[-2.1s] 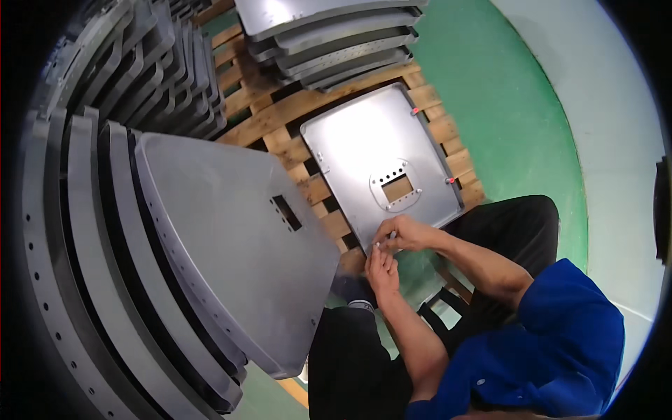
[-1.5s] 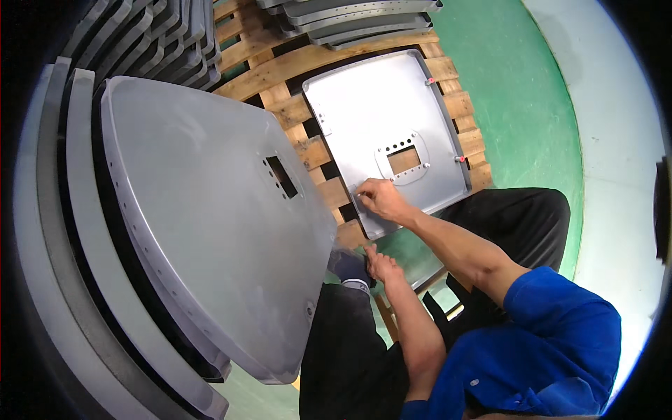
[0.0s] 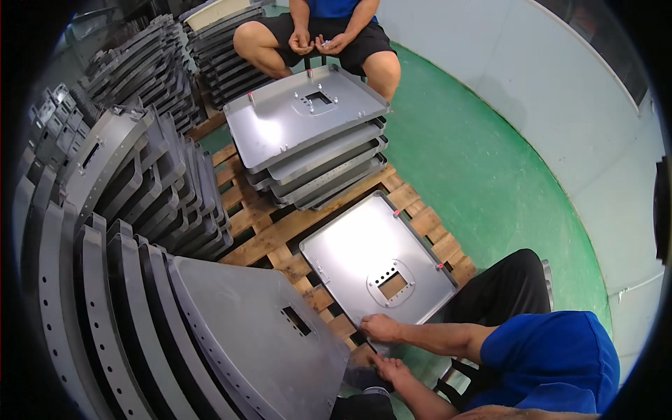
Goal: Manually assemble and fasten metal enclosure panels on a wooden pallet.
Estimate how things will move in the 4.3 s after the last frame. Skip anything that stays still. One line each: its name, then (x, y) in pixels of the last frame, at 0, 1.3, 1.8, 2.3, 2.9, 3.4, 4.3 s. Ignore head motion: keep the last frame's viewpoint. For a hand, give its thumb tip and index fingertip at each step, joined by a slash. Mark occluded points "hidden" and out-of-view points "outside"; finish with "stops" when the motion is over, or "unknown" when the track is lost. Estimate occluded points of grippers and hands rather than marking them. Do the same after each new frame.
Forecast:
left hand: (370, 354)/(379, 353) (368, 343)/(378, 330) (373, 336)/(386, 328) (373, 334)/(384, 326) (385, 342)/(386, 336) (366, 354)/(374, 349) (367, 353)/(374, 351)
right hand: (368, 332)/(367, 329) (393, 349)/(386, 342) (394, 343)/(387, 336) (393, 345)/(388, 341) (385, 328)/(384, 324) (374, 328)/(370, 325) (371, 330)/(372, 328)

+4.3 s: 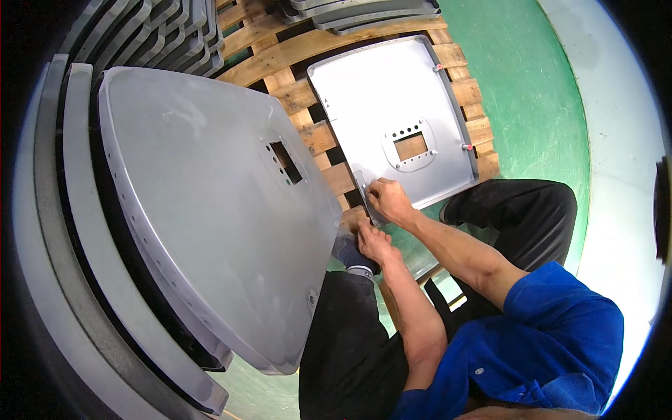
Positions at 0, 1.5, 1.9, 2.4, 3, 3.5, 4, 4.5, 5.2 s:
grey metal enclosure panel: (226, 202) (226, 202) (226, 202) (226, 202) (226, 202) (226, 202) (226, 202) (374, 92) (413, 120)
left hand: (361, 221)/(368, 219) (361, 219)/(367, 223) (366, 215)/(373, 218) (367, 216)/(373, 217) (362, 217)/(368, 217) (331, 235)/(348, 218) (314, 226)/(334, 215) (364, 186)/(375, 190) (386, 199)/(384, 210)
right hand: (371, 193)/(373, 191) (366, 208)/(366, 200) (371, 208)/(369, 197) (371, 202)/(369, 192) (369, 204)/(369, 196) (367, 202)/(366, 196) (254, 239)/(281, 155) (429, 60)/(427, 41) (486, 118)/(485, 120)

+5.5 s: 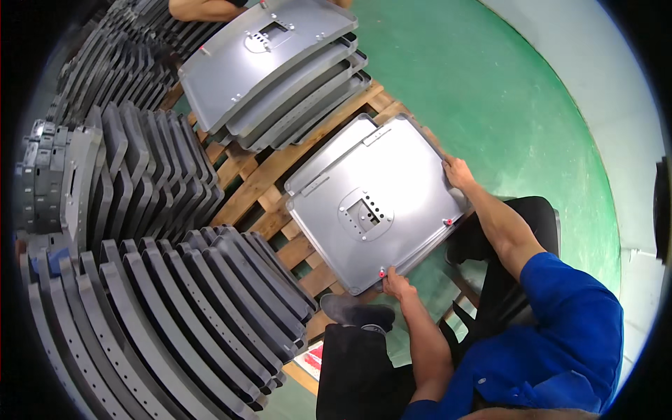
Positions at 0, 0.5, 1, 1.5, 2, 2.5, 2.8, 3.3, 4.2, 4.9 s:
handful of small white plugs: hidden hidden hidden (408, 252) hidden hidden hidden (442, 282) (405, 251) (388, 254)
left hand: (392, 267)/(393, 273) (391, 267)/(396, 274) (385, 264)/(397, 272) (374, 247)/(405, 223) (416, 263)/(440, 246) (423, 270)/(442, 258) (422, 267)/(444, 254) (434, 262)/(441, 259) (398, 244)/(395, 234) (381, 249)/(381, 237)
right hand: (443, 162)/(444, 160) (439, 163)/(439, 162) (438, 168)/(437, 161) (445, 244)/(430, 234) (450, 284)/(442, 275) (459, 292)/(450, 284) (459, 293)/(450, 280) (459, 278)/(455, 265) (414, 168)/(412, 165) (384, 139)/(384, 135)

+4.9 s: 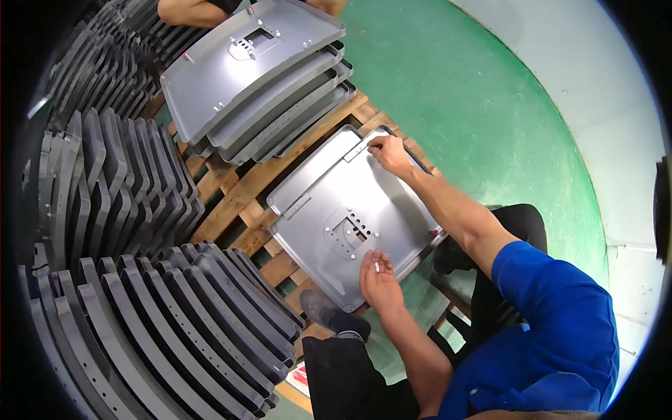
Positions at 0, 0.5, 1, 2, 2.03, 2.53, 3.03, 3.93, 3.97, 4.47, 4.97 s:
handful of small white plugs: (377, 268) (381, 271) (380, 272) (375, 269) (375, 269) (372, 267) (368, 270) (364, 270) stops
left hand: (370, 263)/(370, 251) (369, 265)/(373, 254) (370, 266)/(370, 258) (350, 271)/(364, 269) (351, 270)/(365, 267) (369, 267)/(363, 255) (359, 266)/(362, 256) (363, 265)/(371, 264) (363, 265)/(372, 264) (365, 270)/(359, 258) (363, 267)/(362, 259)
right hand: (371, 150)/(370, 146) (366, 145)/(364, 141) (365, 148)/(363, 146) (369, 271)/(363, 266) (369, 271)/(363, 265) (367, 150)/(366, 147) (358, 187)/(355, 184) (375, 266)/(368, 263) (375, 266)/(368, 263) (377, 165)/(376, 159) (367, 150)/(364, 146)

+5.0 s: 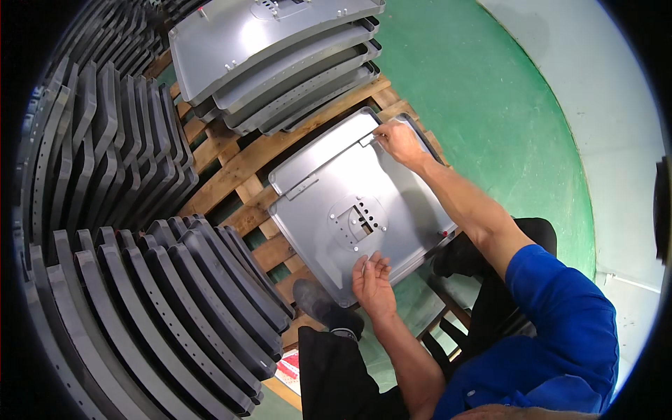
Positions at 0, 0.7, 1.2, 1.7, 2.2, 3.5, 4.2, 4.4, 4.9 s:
right hand: (381, 138)/(378, 133) (374, 134)/(373, 133) (377, 132)/(373, 133) (374, 135)/(372, 132) (381, 130)/(380, 129) (374, 140)/(376, 137) stops

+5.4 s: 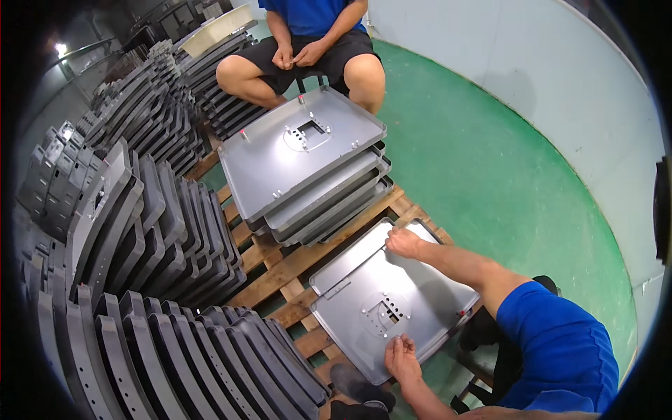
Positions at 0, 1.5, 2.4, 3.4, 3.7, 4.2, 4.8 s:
left hand: (397, 342)/(396, 339) (365, 360)/(370, 353) (331, 403)/(327, 394) (347, 388)/(342, 387) stops
right hand: (395, 246)/(397, 244) (368, 355)/(367, 357) (396, 245)/(398, 241) (349, 284)/(346, 283) (345, 288)/(346, 287) (341, 291)/(341, 290) (338, 293)/(340, 292)

